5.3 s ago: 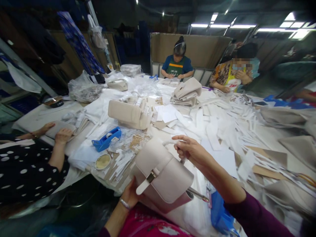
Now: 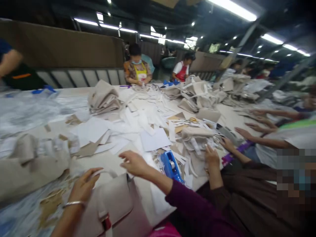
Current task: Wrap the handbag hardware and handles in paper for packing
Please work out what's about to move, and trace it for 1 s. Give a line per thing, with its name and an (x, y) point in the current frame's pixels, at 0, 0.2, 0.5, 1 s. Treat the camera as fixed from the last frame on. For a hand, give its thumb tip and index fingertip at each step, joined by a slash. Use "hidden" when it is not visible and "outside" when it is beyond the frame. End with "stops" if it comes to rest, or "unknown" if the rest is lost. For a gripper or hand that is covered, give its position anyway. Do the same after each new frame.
beige flap handbag: (113, 211) (116, 208) (115, 213) (109, 224)
right hand: (122, 165)/(119, 157) (102, 180)/(99, 166) (98, 178)/(100, 165) (107, 173)/(103, 164)

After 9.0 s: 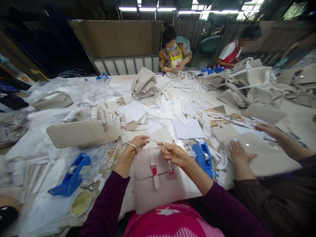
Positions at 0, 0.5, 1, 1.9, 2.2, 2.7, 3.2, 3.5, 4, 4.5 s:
beige flap handbag: (157, 178) (158, 186) stops
beige strap tag charm: (167, 158) (154, 166) (152, 165) (145, 141) (144, 141) (143, 142) (141, 141) (143, 141) (145, 141) (143, 142)
right hand: (164, 145)/(160, 144) (148, 155)/(149, 153) (149, 156)/(150, 151) (149, 143)/(149, 145) (147, 143)/(149, 144) (147, 141)/(148, 142) (146, 142)/(146, 140) (147, 137)/(145, 139) (142, 135)/(145, 136) (143, 136)/(144, 137)

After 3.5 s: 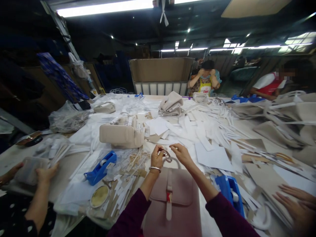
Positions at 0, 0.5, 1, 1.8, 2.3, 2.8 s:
right hand: (170, 148)/(168, 150) (166, 146)/(168, 148) (166, 147)/(167, 149) (168, 152)/(167, 151) (165, 147)/(170, 150) (170, 134)/(173, 138)

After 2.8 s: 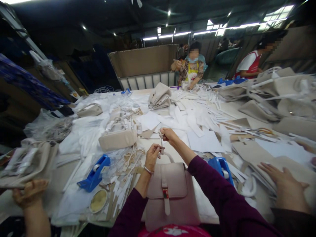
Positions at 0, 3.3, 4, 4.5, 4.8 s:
small translucent wrapping paper: hidden (66, 211) (66, 202) (67, 206) (86, 197)
left hand: (161, 149)/(160, 148) (78, 213)/(78, 220) (72, 202)/(74, 206) (70, 208)/(76, 203) (67, 202)/(82, 196)
right hand: (159, 129)/(162, 133) (87, 207)/(77, 205) (81, 201)/(82, 203) (73, 205)/(73, 207) (88, 189)/(90, 190)

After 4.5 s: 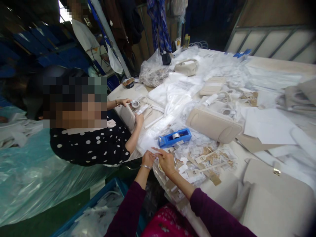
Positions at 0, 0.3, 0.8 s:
small translucent wrapping paper: (151, 146) (171, 162) (217, 190)
left hand: (150, 147)/(153, 147) (157, 150)/(166, 155) (218, 187)/(213, 182)
right hand: (157, 154)/(156, 154) (180, 161)/(177, 159) (224, 199)/(218, 188)

